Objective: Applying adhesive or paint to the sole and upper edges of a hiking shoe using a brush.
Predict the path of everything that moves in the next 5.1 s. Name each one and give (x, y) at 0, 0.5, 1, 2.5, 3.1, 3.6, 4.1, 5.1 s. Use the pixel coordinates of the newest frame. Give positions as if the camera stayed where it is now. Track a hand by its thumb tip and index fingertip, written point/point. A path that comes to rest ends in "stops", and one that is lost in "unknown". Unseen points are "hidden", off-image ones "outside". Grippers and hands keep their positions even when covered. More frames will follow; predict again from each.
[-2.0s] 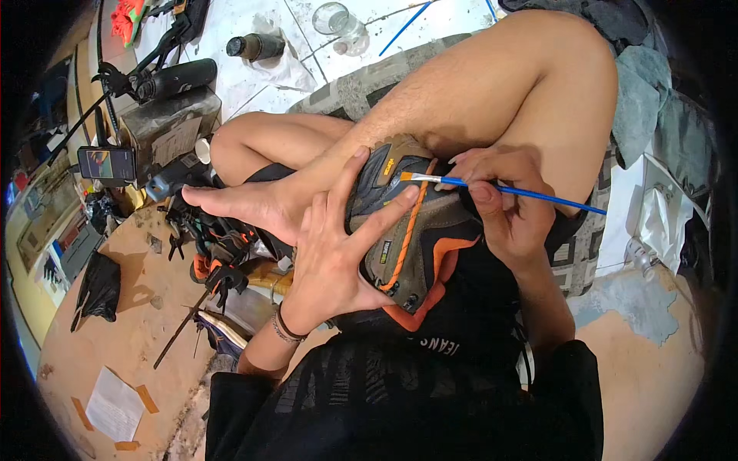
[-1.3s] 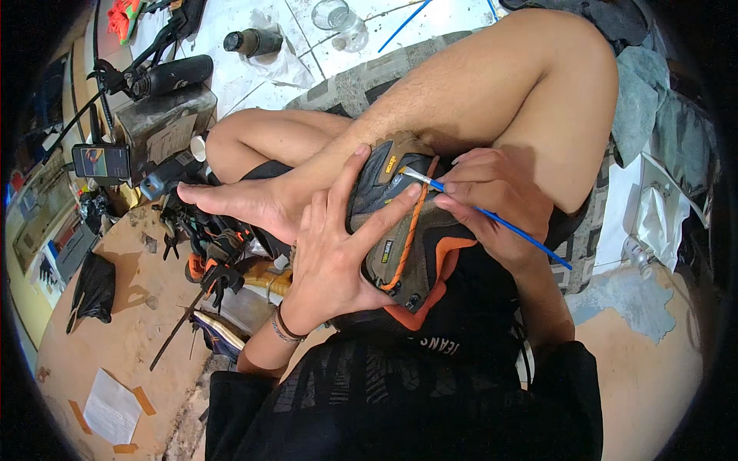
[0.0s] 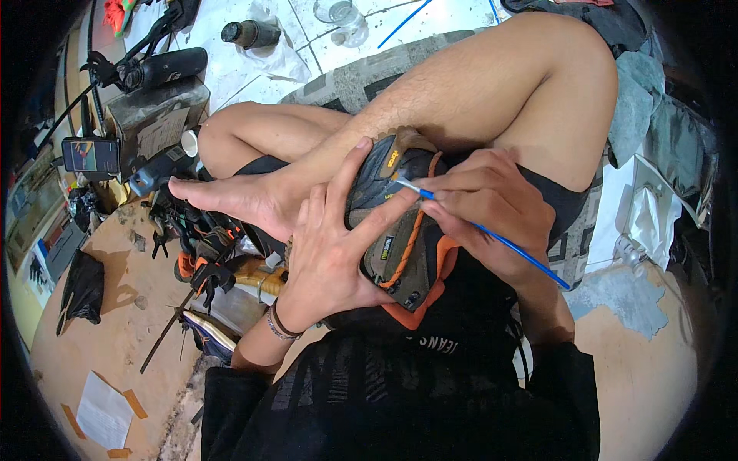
blue flat-tipped paintbrush: (479, 228) (488, 214) (483, 217) outside outside outside (515, 210) (511, 198)
left hand: (388, 273)/(421, 190) (385, 274)/(423, 190) (390, 271)/(419, 190) (395, 295)/(421, 185) (397, 291)/(428, 185) (405, 271)/(419, 186) (408, 268)/(435, 188) (409, 266)/(432, 188)
right hand: (435, 200)/(445, 194) (435, 194)/(442, 189) (434, 192)/(442, 190) (344, 13)/(362, 3) outside outside (462, 183)/(475, 179) (446, 170)/(455, 164)

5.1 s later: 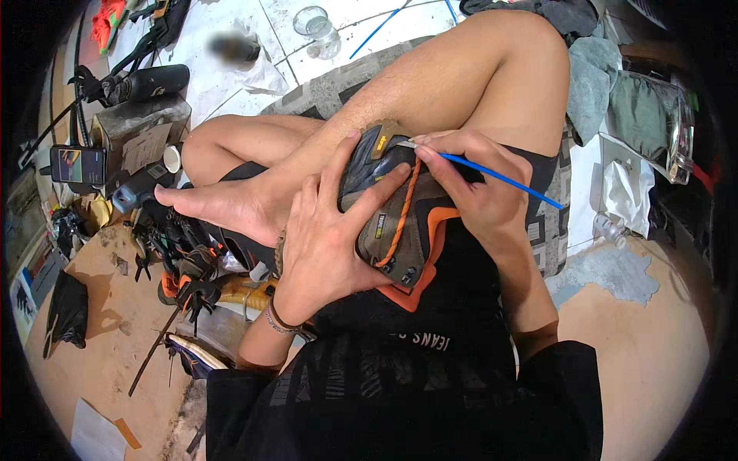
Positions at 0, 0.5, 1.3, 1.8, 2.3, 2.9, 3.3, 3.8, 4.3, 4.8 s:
blue flat-tipped paintbrush: (482, 171) (479, 175) (471, 171) (463, 170) (464, 171) (473, 175) (468, 182) (458, 168) (453, 157) (472, 149)
right hand: (419, 152)/(427, 147) (422, 159)/(429, 154) (414, 157)/(424, 152) (403, 174)/(412, 161) (404, 179)/(408, 161) (419, 163)/(433, 155) (415, 167)/(427, 159) (396, 175)/(401, 155) (392, 179)/(398, 156) (413, 151)/(430, 145)

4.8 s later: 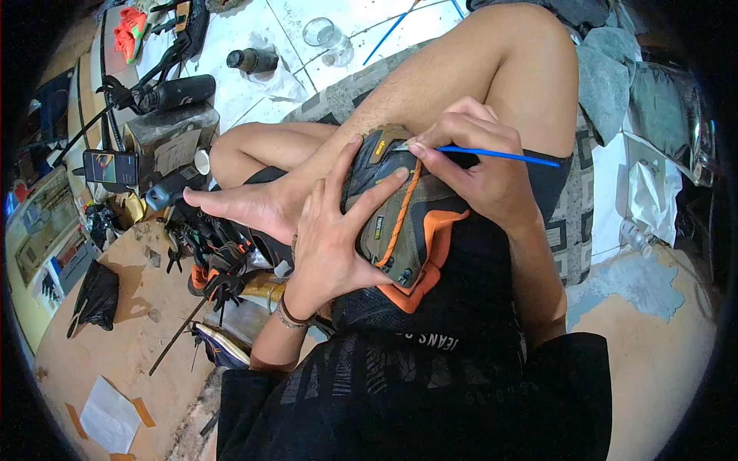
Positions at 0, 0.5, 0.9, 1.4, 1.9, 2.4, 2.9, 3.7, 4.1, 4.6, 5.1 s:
olive and orange hiking shoe: (398, 217) (393, 219) (375, 218) (355, 224) (353, 219) (321, 236) (245, 290) (234, 242) (226, 225) (236, 215) (240, 192)
blue flat-tipped paintbrush: (475, 152) (525, 159) (467, 221) (453, 227) (449, 232) (360, 362) (239, 244) (197, 204) (187, 180) (227, 148) (232, 152)
left hand: (401, 261)/(407, 175) (386, 240)/(373, 156) (401, 142)/(372, 132) (379, 154)/(361, 138) (316, 119)/(326, 126) (248, 148)/(292, 151) (161, 237)/(216, 194) (203, 163)/(241, 140) (209, 155)/(246, 129) (246, 254)/(223, 181) (295, 245)/(234, 182)
right hand: (414, 155)/(433, 149) (482, 152)/(490, 149) (432, 221)/(447, 208) (405, 233)/(421, 213) (399, 243)/(417, 219) (323, 356)/(306, 359) (213, 236)/(192, 201) (202, 275)/(225, 222) (178, 237)/(212, 201) (222, 177)/(247, 172) (222, 171)/(248, 167)

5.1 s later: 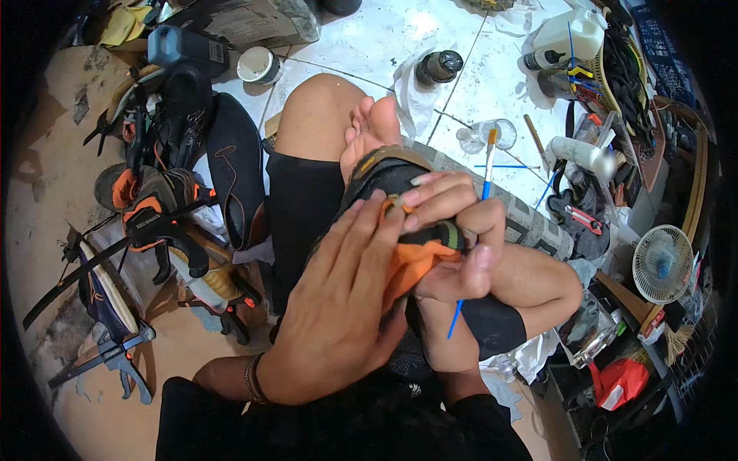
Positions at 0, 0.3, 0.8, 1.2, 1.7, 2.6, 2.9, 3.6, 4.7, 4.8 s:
olive and orange hiking shoe: (398, 230) (399, 218) (407, 209) (393, 207) (393, 205) (417, 192) (414, 215) (421, 221) (395, 238) (395, 239)
blue flat-tipped paintbrush: (477, 228) (479, 212) (565, 163) (528, 148) (520, 146) (536, 141) (562, 150) (557, 200) (544, 236) (544, 237)
left hand: (396, 311)/(399, 212) (375, 271)/(392, 198) (386, 271)/(408, 183) (369, 267)/(384, 194) (372, 271)/(381, 191) (407, 241)/(421, 180) (413, 232)/(418, 178) (419, 269)/(444, 206) (454, 280)/(464, 237) (454, 281)/(465, 238)
right hand: (479, 253)/(450, 234) (517, 215)/(458, 213) (544, 147)/(541, 143) (510, 139)/(518, 144) (499, 139)/(510, 140) (522, 132)/(525, 145) (554, 138)/(549, 148) (546, 192)/(548, 181) (492, 208)/(513, 217) (492, 207)/(513, 217)

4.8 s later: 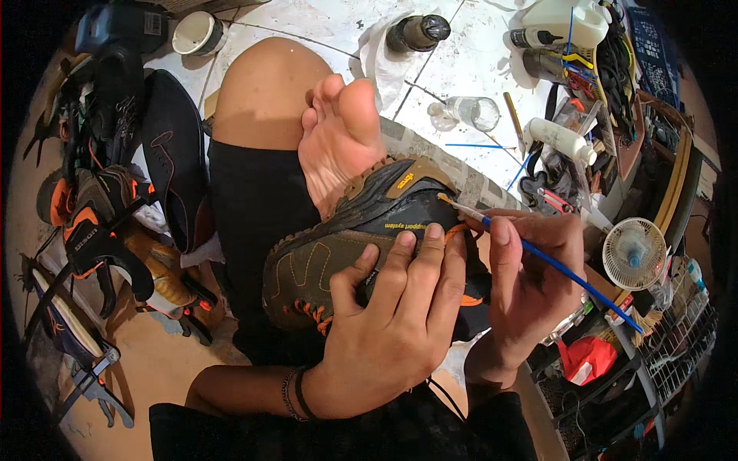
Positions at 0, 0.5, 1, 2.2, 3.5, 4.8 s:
olive and orange hiking shoe: (361, 244) (361, 242) (359, 241) (365, 239) (372, 225) (374, 225)
blue flat-tipped paintbrush: (540, 255) (530, 246) (528, 243) (536, 235) (531, 226) (465, 130)
right hand: (482, 214)/(505, 227) (470, 214)/(493, 224) (475, 208)/(488, 211) (466, 204)/(489, 209) (468, 194)/(493, 211) (420, 193)/(441, 146)

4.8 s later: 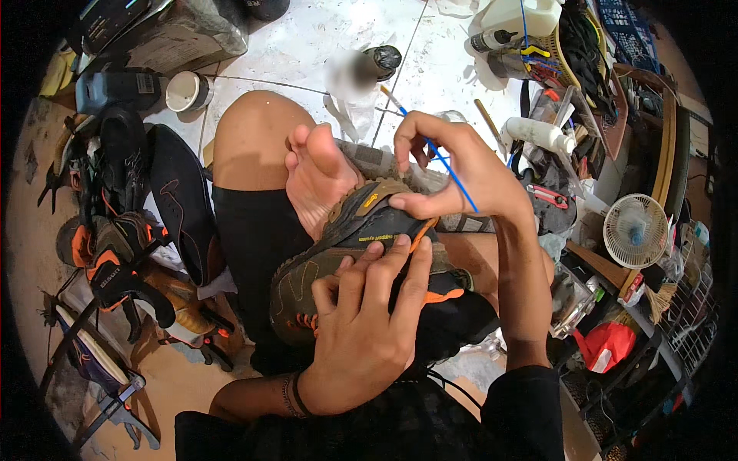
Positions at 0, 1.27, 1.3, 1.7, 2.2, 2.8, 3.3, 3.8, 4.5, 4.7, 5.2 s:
olive and orange hiking shoe: (357, 244) (368, 251) (368, 250) (371, 249) (382, 240) (359, 249) (358, 249) (356, 248) (350, 253) stops
blue flat-tipped paintbrush: (430, 146) (478, 129) (478, 128) (484, 128) (510, 127) (496, 246) (487, 248) (491, 253) (469, 241) (458, 229) (480, 228)
left hand: (405, 295)/(418, 248) (365, 321)/(365, 246) (365, 320)/(364, 246) (366, 317)/(376, 243) (384, 307)/(404, 239) (405, 298)/(409, 255) (409, 302)/(412, 257) (410, 299)/(412, 258) (416, 307)/(416, 265) (416, 308)/(418, 264) (414, 303)/(420, 259)
right hand: (397, 211)/(411, 165) (455, 127)/(466, 127) (455, 128)/(465, 127) (470, 126)/(478, 125) (498, 122)/(499, 127) (479, 244)/(488, 240) (445, 247)/(472, 225) (435, 255)/(461, 229) (397, 258)/(414, 226) (403, 259)/(412, 228) (433, 243)/(441, 216)

